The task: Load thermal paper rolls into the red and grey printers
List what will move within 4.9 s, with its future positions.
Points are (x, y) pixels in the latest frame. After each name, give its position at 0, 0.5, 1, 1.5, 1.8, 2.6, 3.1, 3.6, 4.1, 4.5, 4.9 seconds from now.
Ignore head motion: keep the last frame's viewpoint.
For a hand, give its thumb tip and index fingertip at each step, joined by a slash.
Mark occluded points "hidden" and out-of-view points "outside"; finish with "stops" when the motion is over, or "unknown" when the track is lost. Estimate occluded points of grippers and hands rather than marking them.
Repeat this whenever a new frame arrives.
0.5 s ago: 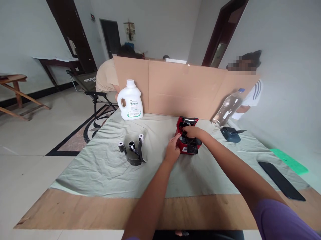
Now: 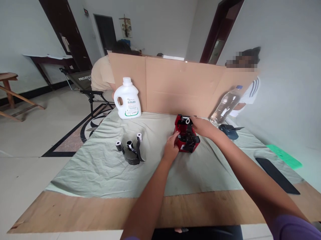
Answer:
red printer: (187, 137) (187, 137) (187, 130) (186, 134) (187, 134) (186, 137) (186, 137) (186, 137) (186, 137) (189, 136) (191, 136)
paper roll with narrow black tail: (186, 121) (168, 116) (133, 115) (126, 130) stops
paper roll with wide black tail: (119, 146) (119, 146) (119, 146) (119, 146) (118, 145) (190, 125) (194, 126) (193, 130) (191, 134) (193, 134) hidden
left hand: (175, 147)/(180, 132) (175, 147)/(180, 132) (176, 140)/(179, 131) (174, 146)/(179, 131) (174, 146)/(179, 131) (176, 142)/(178, 131) (191, 126)/(191, 121) (178, 125)/(176, 118) (190, 140)/(195, 141) (192, 140)/(196, 141) (198, 139)/(199, 136)
right hand: (194, 127)/(190, 124) (166, 113)/(164, 113) (131, 115)/(131, 114) (128, 133)/(126, 126) (116, 147)/(119, 143) (191, 127)/(186, 122) (194, 128)/(191, 124) (192, 131)/(189, 128) (191, 131)/(187, 129) (197, 119)/(195, 117) (197, 134)/(198, 129)

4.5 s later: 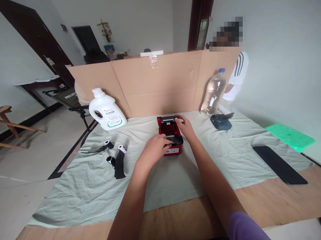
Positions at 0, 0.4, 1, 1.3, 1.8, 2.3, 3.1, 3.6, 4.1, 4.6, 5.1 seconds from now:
red printer: (171, 138) (171, 139) (170, 140) (170, 138) (150, 130) (119, 131) stops
small grey printer: (221, 122) (221, 122) (221, 122) (221, 122) (221, 122) (221, 122) (221, 122) (220, 122) (180, 136) (170, 143) (171, 145)
left hand: (169, 144)/(175, 144) (173, 143)/(176, 139) (161, 138)/(161, 134) (161, 137)/(161, 134) (143, 128)/(146, 123) (112, 125)/(114, 126) (174, 165)/(181, 152) (197, 200)/(206, 187) (198, 204)/(207, 193) (200, 220)/(210, 202) (159, 149)/(163, 147)
right hand: (175, 118)/(175, 115) (180, 133)/(182, 127) (179, 134)/(181, 128) (183, 135)/(180, 132) (151, 138)/(156, 121) (121, 137)/(121, 125) (188, 138)/(188, 134) (216, 126)/(229, 122) (177, 142)/(188, 137) (165, 151)/(177, 145) (167, 154)/(178, 148)

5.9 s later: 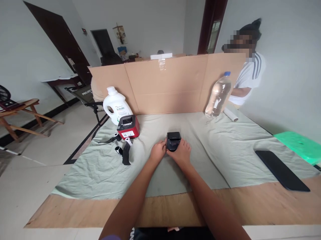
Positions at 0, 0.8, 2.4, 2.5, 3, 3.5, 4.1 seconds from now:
white paper roll with long black tail: hidden hidden (130, 145) (107, 153) (106, 159) stops
white paper roll with black tail: (128, 141) (128, 141) (128, 141) (128, 141) (128, 141) (128, 141) (159, 135)
left hand: (164, 146)/(168, 140) (164, 145)/(168, 137) (133, 145)/(132, 140) (114, 156)/(108, 147) (107, 163)/(106, 155) (132, 140)/(129, 139) (161, 137)/(160, 131)
right hand: (169, 149)/(181, 140) (169, 149)/(181, 139) (170, 150)/(181, 139) (169, 150)/(181, 139) (169, 150)/(181, 139) (169, 150)/(181, 139) (175, 141)/(177, 137)

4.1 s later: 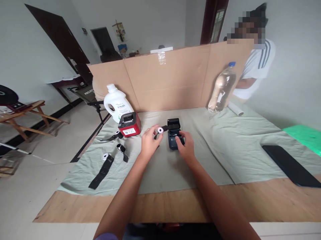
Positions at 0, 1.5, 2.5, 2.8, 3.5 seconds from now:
white paper roll with black tail: (160, 131) (174, 133) hidden hidden hidden
left hand: (162, 133)/(160, 126) (175, 151)/(176, 141) (177, 153)/(180, 153) stops
right hand: (177, 137)/(178, 132) (178, 132)/(175, 129) (176, 123)/(177, 124) (174, 131)/(175, 128) (169, 138)/(176, 129)

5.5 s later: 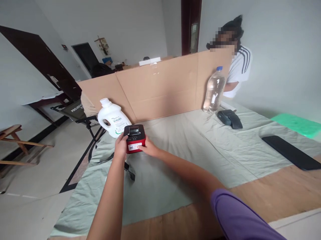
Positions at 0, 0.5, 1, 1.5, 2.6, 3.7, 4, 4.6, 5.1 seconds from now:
red printer: (135, 139) (182, 141) (182, 142) (181, 142) (182, 142) (181, 144) (181, 142) stops
left hand: (128, 135)/(127, 131) (177, 149)/(169, 138) (178, 150)/(169, 140) (177, 151)/(174, 147) (176, 151)/(174, 146) (176, 154)/(173, 144) (176, 153)/(171, 141) stops
right hand: (140, 147)/(141, 134) (187, 154)/(190, 136) (186, 155)/(189, 137) (187, 155)/(190, 137) (187, 154)/(189, 138) (191, 134)/(186, 125) (185, 128)/(183, 122) unknown

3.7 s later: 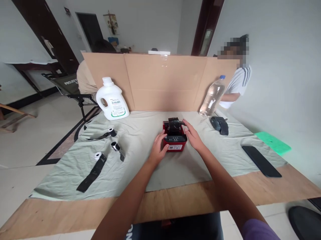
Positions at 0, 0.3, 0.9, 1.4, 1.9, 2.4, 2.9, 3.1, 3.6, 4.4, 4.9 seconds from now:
red printer: (174, 136) (174, 135) (173, 135) (172, 134) (171, 130) (170, 132) (171, 133) (171, 132) (172, 132) (174, 134) (174, 134)
paper roll with wide black tail: hidden (174, 128) (172, 128) (171, 127) (135, 120) (133, 122) (135, 125) stops
thin black paper roll: (115, 146) (115, 146) (115, 146) (115, 146) (115, 146) (115, 146) (115, 146) (115, 146) (117, 144) (172, 123) (171, 126)
left hand: (168, 144)/(167, 135) (168, 143)/(165, 132) (168, 144)/(165, 132) (168, 145)/(166, 133) (170, 146)/(166, 134) (168, 146)/(163, 131) (172, 148)/(164, 130) (172, 148)/(164, 130) (173, 146)/(164, 131) (159, 134)/(161, 128) (173, 125)/(171, 121)
right hand: (185, 128)/(182, 121) (181, 123)/(180, 117) unknown

